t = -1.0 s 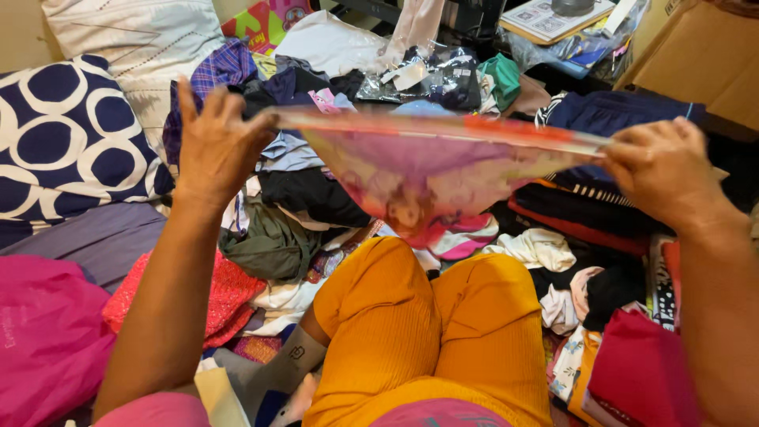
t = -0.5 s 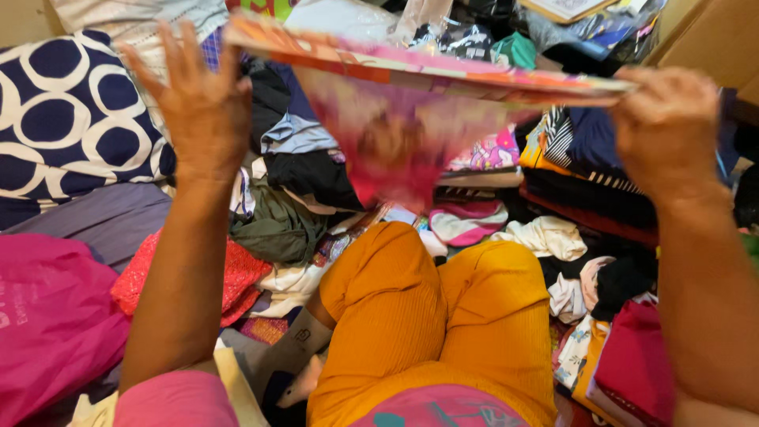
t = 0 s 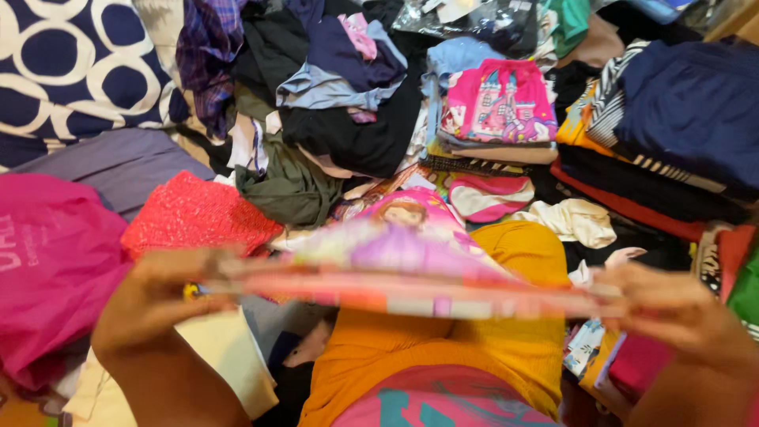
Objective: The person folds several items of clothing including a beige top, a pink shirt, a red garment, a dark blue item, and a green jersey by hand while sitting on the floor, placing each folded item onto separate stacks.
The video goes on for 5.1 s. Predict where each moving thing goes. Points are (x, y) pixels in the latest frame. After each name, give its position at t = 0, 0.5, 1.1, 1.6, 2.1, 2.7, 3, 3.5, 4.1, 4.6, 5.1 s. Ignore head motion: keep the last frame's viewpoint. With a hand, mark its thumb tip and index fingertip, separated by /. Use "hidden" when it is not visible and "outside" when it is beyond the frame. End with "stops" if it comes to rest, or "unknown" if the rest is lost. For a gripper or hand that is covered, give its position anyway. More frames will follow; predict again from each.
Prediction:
pink princess-print garment: (403, 259) (436, 183) (455, 198) (502, 138) (440, 258) (429, 254) (418, 260) (447, 212) (462, 98) (395, 266) (392, 231)
left hand: (232, 308)/(233, 288) (363, 129)/(357, 113) (505, 141)/(494, 122) (423, 66)/(426, 43) (355, 316)/(354, 301) (426, 242)/(417, 228) (447, 269)/(455, 249) (397, 200)/(388, 182) (358, 120)/(349, 103) (337, 315)/(344, 293) (368, 267)/(346, 227)
right hand: (617, 322)/(601, 320) (569, 141)/(557, 132) (511, 142)/(511, 129) (645, 34)/(644, 26) (579, 322)/(569, 307) (485, 257)/(476, 240) (461, 289)/(451, 251) (515, 205)/(514, 202) (583, 117)/(605, 104) (470, 299)/(466, 285) (432, 256)/(449, 214)

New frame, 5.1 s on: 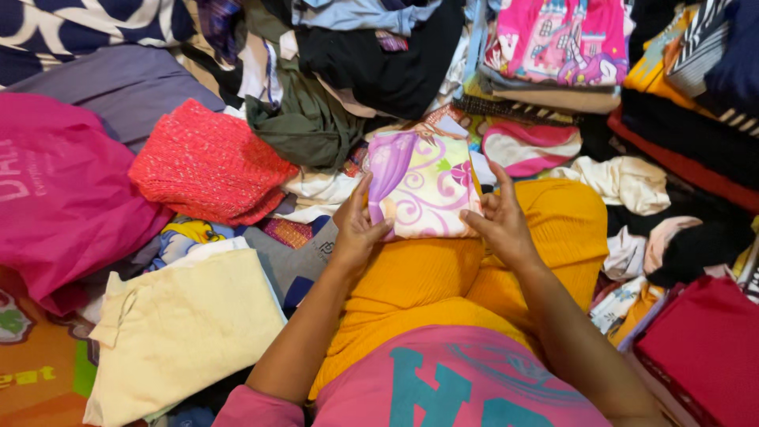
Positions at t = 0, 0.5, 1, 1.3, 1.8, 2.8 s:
pink princess-print garment: (423, 186) (446, 188) outside outside outside outside
left hand: (393, 223)/(370, 177) (412, 217)/(404, 212) outside outside outside (642, 224)/(662, 212)
right hand: (465, 215)/(488, 168) (487, 228)/(486, 220) outside outside outside unknown

